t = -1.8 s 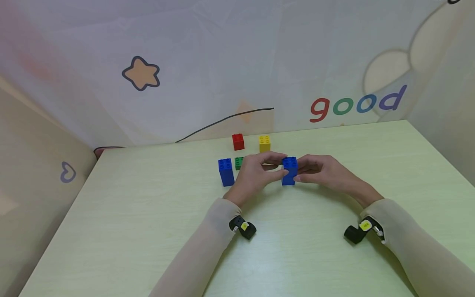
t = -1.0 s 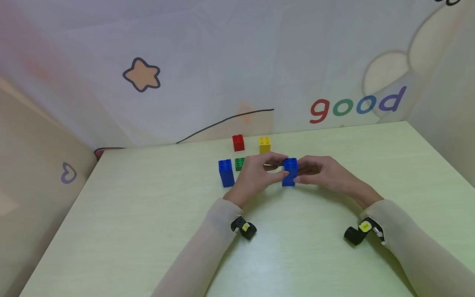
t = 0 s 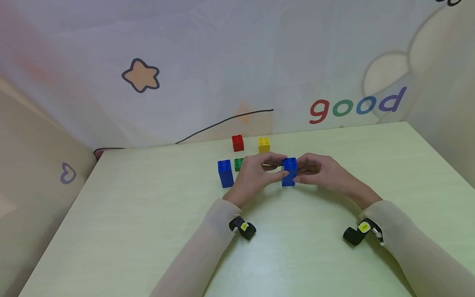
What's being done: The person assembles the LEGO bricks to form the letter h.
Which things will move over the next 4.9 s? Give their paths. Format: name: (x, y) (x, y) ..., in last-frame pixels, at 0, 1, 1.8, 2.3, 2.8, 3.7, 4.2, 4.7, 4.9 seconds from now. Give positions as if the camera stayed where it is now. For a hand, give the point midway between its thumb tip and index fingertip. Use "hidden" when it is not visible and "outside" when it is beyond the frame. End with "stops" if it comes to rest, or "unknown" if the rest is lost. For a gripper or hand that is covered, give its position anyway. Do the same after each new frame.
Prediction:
tall blue brick stack: (226, 174) (226, 174) (226, 174) (227, 175) (228, 175) (239, 175) (244, 173) (248, 173) (250, 172)
left hand: (286, 165) (259, 148) (225, 156) (226, 169) (227, 173) (238, 172) (243, 171) (246, 170) (248, 170)

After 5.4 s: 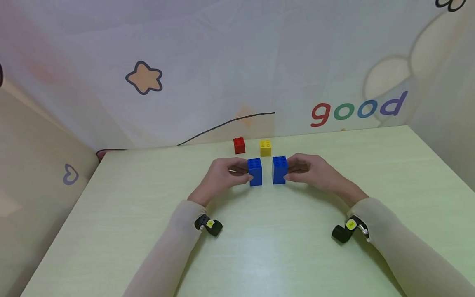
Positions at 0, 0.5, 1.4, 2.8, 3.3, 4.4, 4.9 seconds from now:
flat green brick: (251, 165) (251, 165) (251, 165) (251, 165) (245, 165) (244, 157) (248, 150)
left hand: (253, 170) (256, 169) (257, 168) (240, 162) (241, 165) (239, 157) (242, 150)

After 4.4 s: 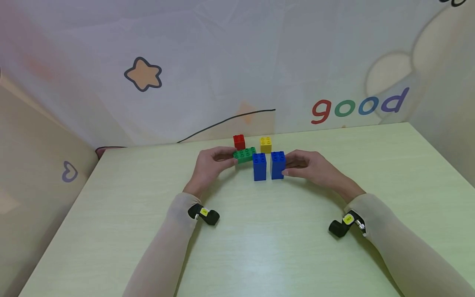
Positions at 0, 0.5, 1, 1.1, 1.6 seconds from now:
flat green brick: (245, 155) (250, 146) (259, 148) (261, 149) (264, 151)
left hand: (240, 155) (242, 148) (250, 149) (251, 149) (255, 151)

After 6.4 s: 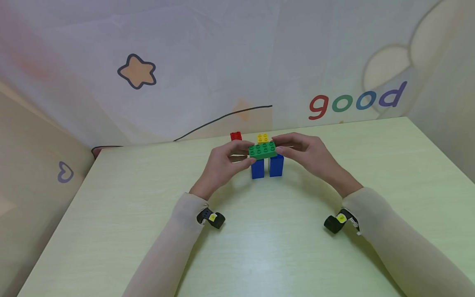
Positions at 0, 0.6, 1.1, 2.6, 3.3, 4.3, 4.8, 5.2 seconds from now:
left hand: (255, 152) (256, 153) (256, 153) (256, 153) (250, 141) (259, 135) stops
right hand: (276, 144) (275, 147) (275, 148) (276, 153) stops

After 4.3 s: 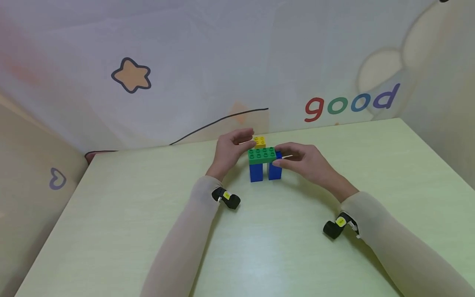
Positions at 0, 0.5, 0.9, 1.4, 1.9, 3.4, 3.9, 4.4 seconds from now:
yellow square brick: (260, 142) (260, 142) (260, 142) (260, 142) (257, 141) (247, 138) (252, 140) (253, 143)
left hand: (255, 137) (257, 138) (258, 140) (258, 142) (257, 140) (245, 136) (250, 138) (251, 141)

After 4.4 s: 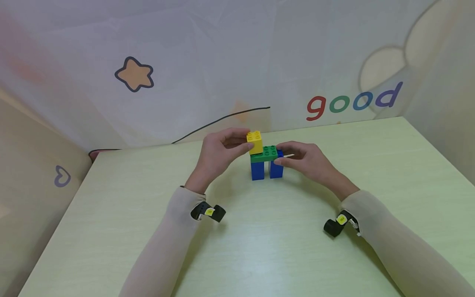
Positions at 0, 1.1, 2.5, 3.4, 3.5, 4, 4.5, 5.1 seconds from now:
left hand: (253, 139) (254, 142) (254, 144) (254, 144) (254, 143) (244, 135) (237, 133) (235, 133)

